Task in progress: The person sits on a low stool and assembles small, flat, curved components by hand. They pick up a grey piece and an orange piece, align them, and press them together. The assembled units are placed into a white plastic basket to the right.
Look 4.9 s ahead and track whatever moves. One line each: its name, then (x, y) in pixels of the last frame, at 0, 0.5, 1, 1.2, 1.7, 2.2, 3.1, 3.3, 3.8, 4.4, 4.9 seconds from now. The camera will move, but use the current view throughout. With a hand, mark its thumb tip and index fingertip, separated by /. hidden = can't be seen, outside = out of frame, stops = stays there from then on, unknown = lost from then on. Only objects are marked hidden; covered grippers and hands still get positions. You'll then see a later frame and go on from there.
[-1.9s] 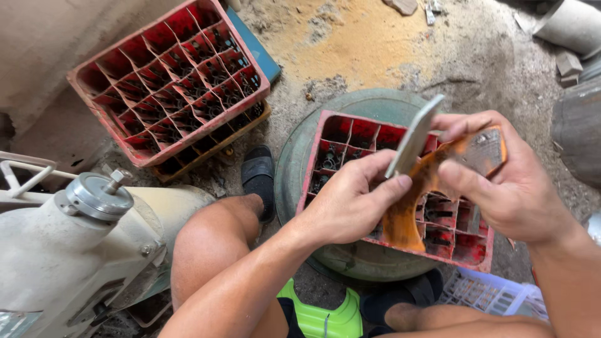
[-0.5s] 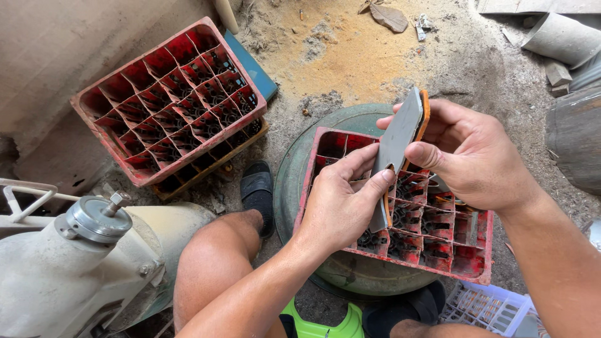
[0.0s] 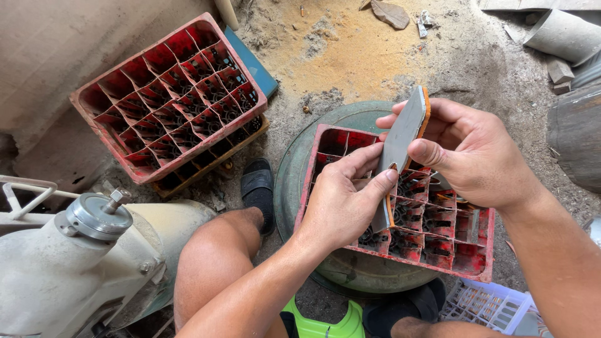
grey curved flat piece: (398, 150) (399, 155) (400, 164) (403, 167) (422, 172) (422, 173) (424, 192) (428, 182) (416, 170) (363, 160) (391, 165)
orange curved flat piece: (413, 150) (412, 155) (406, 164) (408, 169) (431, 174) (433, 176) (432, 192) (438, 184) (424, 174) (369, 162) (395, 165)
grey curved flat piece: hidden hidden hidden hidden hidden hidden hidden hidden hidden (446, 174) (475, 164)
left hand: (393, 173)/(391, 142) (397, 174)/(394, 147) (406, 179)/(406, 158) (409, 193)/(405, 160) (422, 209)/(427, 211) (421, 210)/(420, 207) (403, 194)/(413, 248) (402, 183)/(413, 244) (392, 173)/(406, 190) (372, 170)/(382, 164) (394, 183)/(400, 166)
right hand: (413, 148)/(395, 110) (412, 152)/(395, 116) (408, 131)/(395, 120) (410, 157)/(411, 92) (408, 176)/(425, 104) (409, 180)/(429, 111) (445, 83)/(436, 148) (461, 67)/(445, 133) (484, 103)/(429, 121) (449, 167)/(454, 167) (479, 117)/(477, 93)

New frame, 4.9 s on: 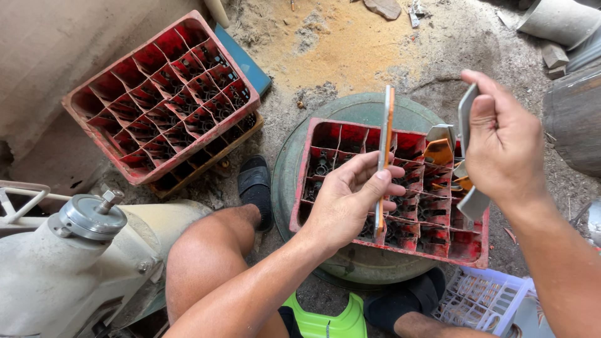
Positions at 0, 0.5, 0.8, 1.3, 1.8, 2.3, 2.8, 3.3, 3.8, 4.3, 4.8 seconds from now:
grey curved flat piece: (383, 155) (380, 156) (378, 155) (376, 153) (381, 157) (390, 168) (401, 164) (405, 166) (404, 165) (414, 162) (415, 159)
orange curved flat piece: (388, 155) (389, 156) (386, 154) (385, 155) (389, 158) (397, 167) (411, 163) (416, 168) (417, 167) (424, 164) (425, 160)
grey curved flat piece: (468, 150) (408, 151) (393, 156) (390, 154) (393, 158) (402, 167) (417, 164) (420, 168) (421, 168) (428, 164) (429, 161)
left hand: (386, 172)/(393, 156) (387, 170)/(390, 153) (383, 171)/(385, 150) (383, 171)/(388, 152) (389, 176)/(393, 159) (401, 182)/(409, 172) (408, 193)/(410, 165) (411, 196)/(410, 178) (410, 190)/(408, 169) (388, 162)/(409, 204) (390, 154)/(404, 204)
right hand: (470, 102)/(467, 78) (417, 135)/(406, 88) (392, 147)/(380, 99) (388, 149)/(379, 96) (390, 147)/(386, 88) (392, 185)/(390, 95) (412, 165)/(389, 87) (404, 141)/(391, 126) (404, 133)/(389, 119) (482, 60)/(432, 128) (461, 51)/(429, 123)

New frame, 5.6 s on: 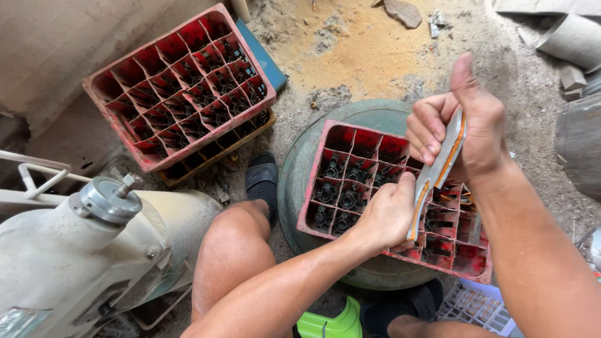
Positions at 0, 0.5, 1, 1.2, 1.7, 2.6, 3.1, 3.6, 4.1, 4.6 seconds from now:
grey curved flat piece: (432, 172) (438, 100) (399, 138) (399, 153) stops
orange curved flat piece: (442, 173) (440, 101) (403, 139) (402, 152) stops
grey curved flat piece: (446, 174) (447, 104) (405, 140) (401, 152) stops
grey curved flat piece: hidden (457, 151) (457, 151) (457, 151) (457, 151) (454, 146) (460, 137) (435, 165) (320, 106) (424, 150)
orange curved flat piece: hidden (454, 167) (454, 167) (454, 167) (454, 167) (447, 165) (467, 155) (464, 158) (539, 91) (444, 154)
left hand: (412, 166)/(418, 212) (398, 186)/(402, 196) (400, 283)/(385, 264) (397, 287)/(381, 266) (397, 289)/(380, 266) (397, 292)/(384, 267) (390, 192)/(376, 190) (421, 182)/(423, 176) (339, 112)/(349, 105) (413, 165)/(409, 155)
right hand: (486, 53)/(451, 144) (447, 110)/(451, 76) (411, 131)/(418, 114) (454, 125)/(461, 116) (455, 174)/(461, 148) (450, 162)/(460, 167) (482, 129)/(479, 132) (471, 149)/(460, 125) (594, 81)/(591, 25) (452, 146)/(437, 105)

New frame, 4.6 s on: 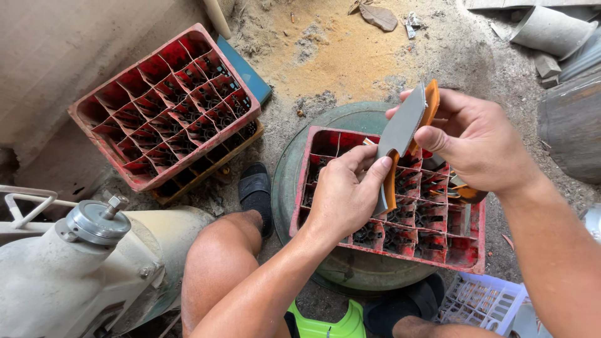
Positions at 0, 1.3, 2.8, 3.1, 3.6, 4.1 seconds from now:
grey curved flat piece: (395, 143) (399, 153) (414, 155) (413, 155) (426, 174) (432, 164)
orange curved flat piece: (413, 146) (409, 153) (431, 157) (428, 158) (439, 176) (446, 169)
left hand: (388, 159)/(385, 149) (400, 170)/(398, 172) (414, 183)/(417, 180) (413, 182)/(418, 177) (399, 170)/(415, 209) (403, 162)/(415, 201)
right hand: (421, 137)/(405, 97) (411, 149)/(402, 85) (432, 137)/(411, 105) (429, 140)/(411, 107) (493, 75)/(439, 131) (502, 52)/(448, 120)

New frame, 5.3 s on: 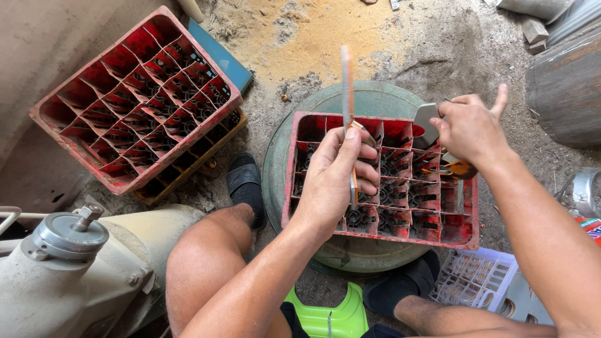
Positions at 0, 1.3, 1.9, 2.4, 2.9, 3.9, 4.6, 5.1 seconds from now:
grey curved flat piece: (347, 122) (369, 141) (374, 139) (377, 138) (378, 141) (375, 150) (390, 144) (385, 146)
orange curved flat piece: (352, 122) (375, 139) (381, 138) (384, 139) (387, 142) (385, 151) (398, 144) (393, 147)
grey curved flat piece: (426, 124) (402, 123) (388, 140) (390, 141) (392, 142) (390, 152) (404, 145) (397, 148)
left hand: (351, 131)/(366, 138) (372, 147)/(376, 132) (377, 148)/(379, 134) (379, 148)/(381, 136) (380, 148)/(383, 136) (377, 161)/(375, 151) (397, 183)/(403, 176) (390, 186)/(397, 168)
right hand: (432, 123)/(436, 119) (408, 123)/(394, 81) (391, 130)/(379, 88) (393, 129)/(378, 90) (392, 130)/(380, 92) (384, 139)/(371, 113) (389, 156)/(400, 69) (380, 154)/(394, 79)

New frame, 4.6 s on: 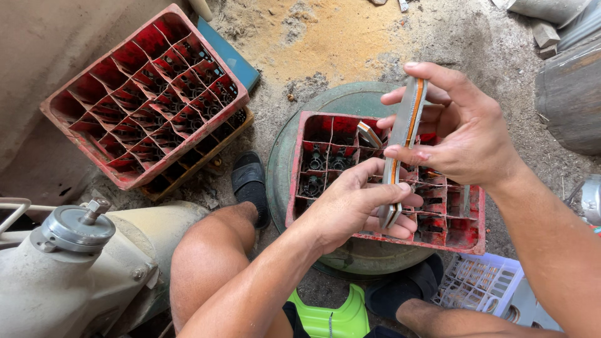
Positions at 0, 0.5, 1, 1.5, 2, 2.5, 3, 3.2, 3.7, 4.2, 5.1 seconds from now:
grey curved flat piece: (396, 146) (392, 148) (404, 147) (425, 175) (433, 187) (438, 184) (424, 107) (417, 95) (375, 119) (378, 128) (378, 128)
orange curved flat piece: (405, 146) (399, 149) (414, 150) (432, 177) (441, 189) (445, 187) (425, 108) (419, 95) (377, 118) (379, 126) (379, 126)
grey curved flat piece: (410, 147) (404, 150) (419, 151) (437, 179) (446, 191) (451, 189) (433, 111) (422, 98) (380, 116) (381, 125) (381, 125)
left hand: (404, 184)/(409, 178) (396, 188)/(403, 170) (389, 163)/(402, 168) (403, 166)/(417, 208) (418, 177)/(419, 222) (414, 171)/(419, 209) (370, 154)/(389, 171) (429, 238)/(421, 247) (400, 276)/(384, 250) (403, 281)/(387, 253) (403, 278)/(389, 252)
right hand: (396, 158)/(409, 71) (387, 155)/(402, 81) (392, 157)/(427, 79) (513, 54)/(452, 126) (471, 81)/(451, 145) (546, 85)/(468, 149) (443, 101)/(446, 70) (425, 96)/(430, 71) (377, 125)/(386, 117) (500, 115)/(503, 109) (483, 149)/(482, 138)

